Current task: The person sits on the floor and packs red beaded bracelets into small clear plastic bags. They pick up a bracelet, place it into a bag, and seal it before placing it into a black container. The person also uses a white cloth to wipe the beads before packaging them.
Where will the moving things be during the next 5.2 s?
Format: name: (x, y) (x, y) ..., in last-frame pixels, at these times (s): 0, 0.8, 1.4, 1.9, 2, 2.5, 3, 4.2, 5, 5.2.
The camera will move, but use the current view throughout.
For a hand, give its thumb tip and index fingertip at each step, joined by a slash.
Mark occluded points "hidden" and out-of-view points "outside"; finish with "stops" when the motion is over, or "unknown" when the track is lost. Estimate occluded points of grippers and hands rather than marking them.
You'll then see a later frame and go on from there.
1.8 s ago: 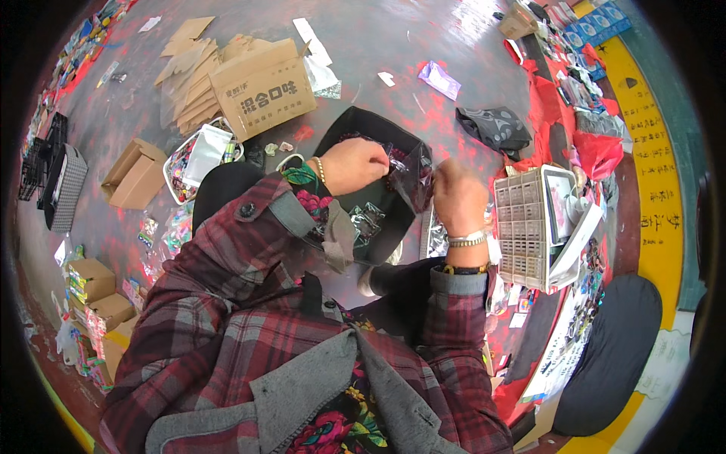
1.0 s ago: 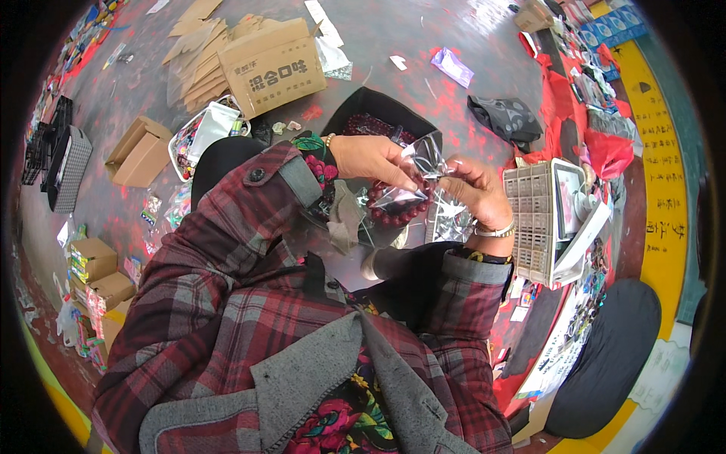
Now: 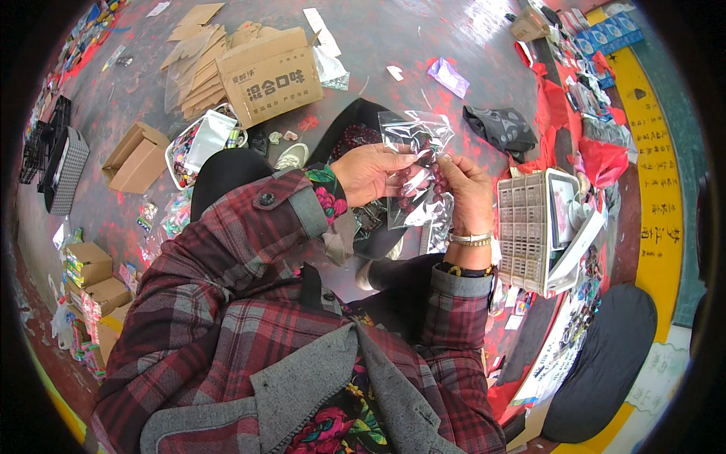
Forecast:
clear plastic bag with red beaded bracelet: (416, 174) (417, 184) (408, 185) (391, 128) (391, 128) (396, 123) (406, 135) (412, 173) (397, 149) (403, 148)
left hand: (408, 155)/(423, 156) (417, 161)/(428, 169) (412, 163)/(421, 170) (364, 96)/(380, 100) (363, 95)/(382, 100) (376, 104)/(399, 101) (377, 113)/(402, 116) (387, 160)/(396, 169) (381, 135)/(379, 143) (391, 143)/(387, 147)
right hand: (445, 159)/(438, 162) (439, 162)/(434, 162) (436, 156)/(431, 172) (410, 155)/(403, 153) (414, 156)/(408, 155) (424, 155)/(417, 156) (472, 148)/(450, 144) (436, 164)/(432, 169) (426, 161)/(416, 159) (433, 160)/(425, 152)

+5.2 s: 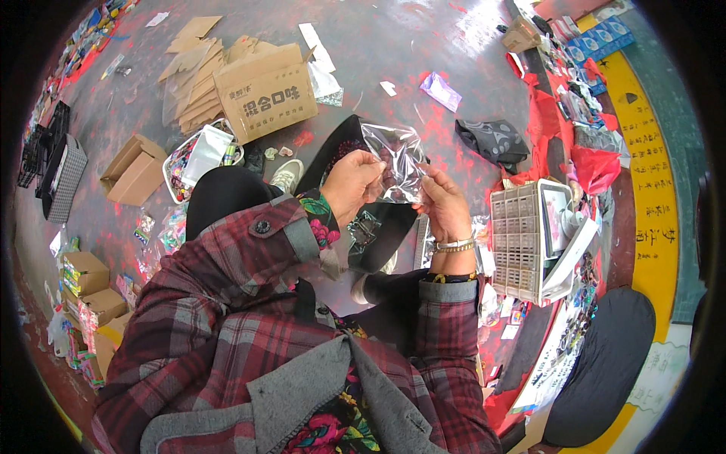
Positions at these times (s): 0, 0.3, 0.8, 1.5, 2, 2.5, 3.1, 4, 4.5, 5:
clear plastic bag with red beaded bracelet: (396, 165) (400, 171) (398, 168) (401, 159) (427, 155) (424, 170) (423, 166) (423, 168) (424, 172) (425, 157)
left hand: (384, 160)/(380, 164) (387, 175)/(383, 174) (386, 178)/(389, 177) (384, 154)/(396, 156) (378, 137)/(391, 140) (392, 157)/(398, 168) (388, 164)/(397, 165) (388, 168)/(394, 170) (393, 178)/(401, 174) (392, 166)/(400, 165)
right hand: (425, 176)/(417, 168) (431, 177)/(423, 166) (434, 175)/(430, 168) (449, 167)/(448, 159) (463, 175)/(462, 165) (462, 178)/(459, 167) (464, 172)/(463, 165) (466, 165)/(465, 154) (471, 167)/(467, 159) (461, 165)/(453, 161)

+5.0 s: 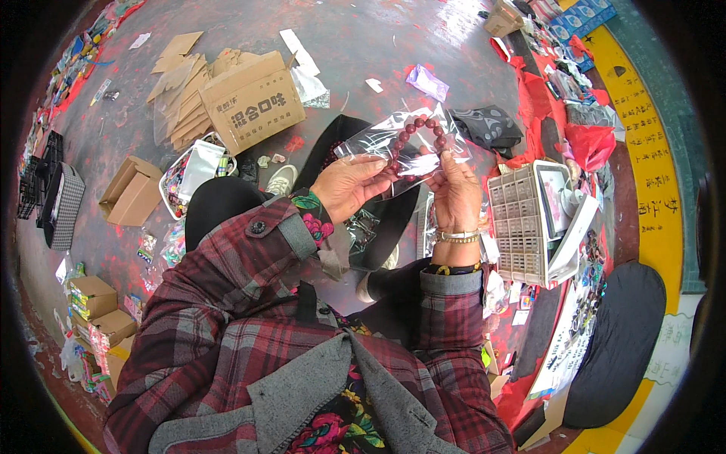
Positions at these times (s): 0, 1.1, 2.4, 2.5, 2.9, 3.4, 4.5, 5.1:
clear plastic bag with red beaded bracelet: (411, 149) (422, 157) (383, 162) (383, 161) (385, 165) (386, 208) (400, 168) (388, 171)
left hand: (378, 161)/(386, 160) (367, 132)/(392, 138) (363, 127)/(396, 135) (363, 126)/(395, 136) (367, 135)/(396, 143) (391, 189)/(407, 203) (350, 153)/(366, 155) (354, 154)/(358, 156)
right hand: (448, 153)/(440, 150) (448, 171)/(441, 151) (410, 174)/(409, 171) (409, 175)/(409, 173) (403, 178)/(400, 178) (419, 190)/(411, 186) (452, 172)/(445, 172) (434, 174)/(428, 167)

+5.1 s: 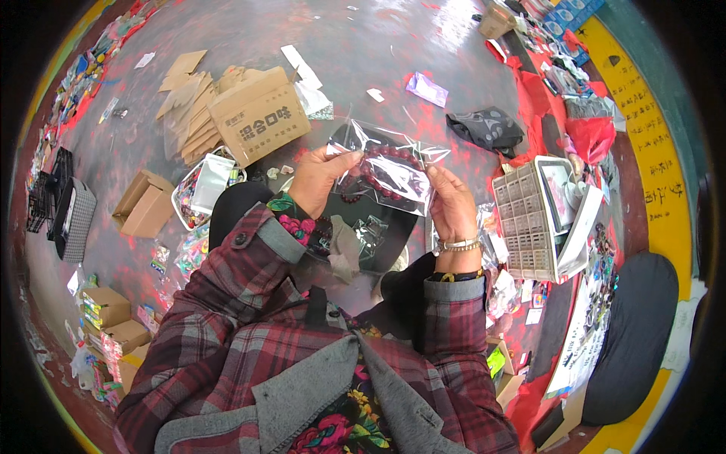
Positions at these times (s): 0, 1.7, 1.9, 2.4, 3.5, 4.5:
clear plastic bag with red beaded bracelet: (388, 170) (390, 173) (387, 176) (383, 178) (477, 287) (478, 265)
left hand: (356, 155)/(359, 157) (357, 160)/(360, 153) (353, 158)/(361, 161) (344, 151)/(358, 155) (360, 163)/(369, 169) (348, 154)/(357, 166)
right hand: (433, 171)/(426, 165) (427, 171)/(419, 172) (428, 169)/(413, 172) (428, 178)/(412, 178) (481, 291)/(477, 291) (491, 271)/(482, 285)

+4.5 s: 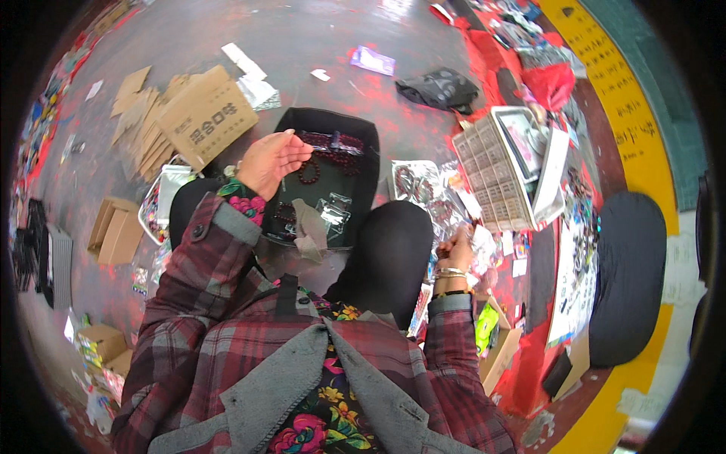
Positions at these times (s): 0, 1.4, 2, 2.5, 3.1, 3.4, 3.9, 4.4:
red beaded bracelet: (309, 171) (309, 171) (309, 171) (309, 171) (309, 171) (309, 171) (315, 191) (317, 193)
left hand: (286, 132)/(298, 143) (309, 253)/(312, 245) (246, 189)/(244, 169) (201, 240)/(207, 226) (245, 193)/(250, 174) (284, 238)/(286, 225) (270, 224)/(268, 211) (275, 228)/(275, 216)
right hand: (462, 227)/(455, 241) (296, 278)/(303, 276) (297, 275)/(305, 268) (297, 273)/(301, 267) (314, 214)/(315, 206) (312, 203)/(311, 187) (319, 205)/(322, 198) (328, 192)/(331, 188)

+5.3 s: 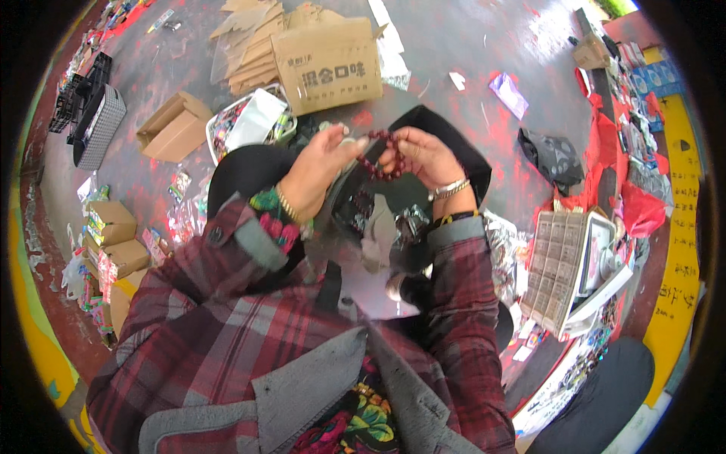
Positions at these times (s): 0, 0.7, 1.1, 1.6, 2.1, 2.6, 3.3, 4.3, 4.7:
red beaded bracelet: (382, 155) (359, 177) (364, 176) hidden hidden hidden (393, 208) (397, 211) (392, 237)
grayish-white wiping cloth: (378, 233) (375, 225) (407, 206) (390, 228) (399, 235) (405, 244) (415, 238) (412, 241) (419, 238)
left hand: (351, 139)/(352, 132) (365, 143)/(373, 159) (362, 140)/(375, 160) (405, 176)/(426, 188) (415, 219)/(424, 217) (405, 187)/(424, 194) (404, 173)/(421, 186) (406, 177)/(422, 195) (418, 197)/(431, 217)
right hand: (402, 143)/(391, 142) (371, 235)/(378, 235) (455, 193)/(445, 186) (409, 215)/(408, 192) (412, 221)/(433, 215) (429, 218)/(420, 206) (436, 211)/(428, 198) (440, 207)/(425, 203) (450, 200)/(426, 203)

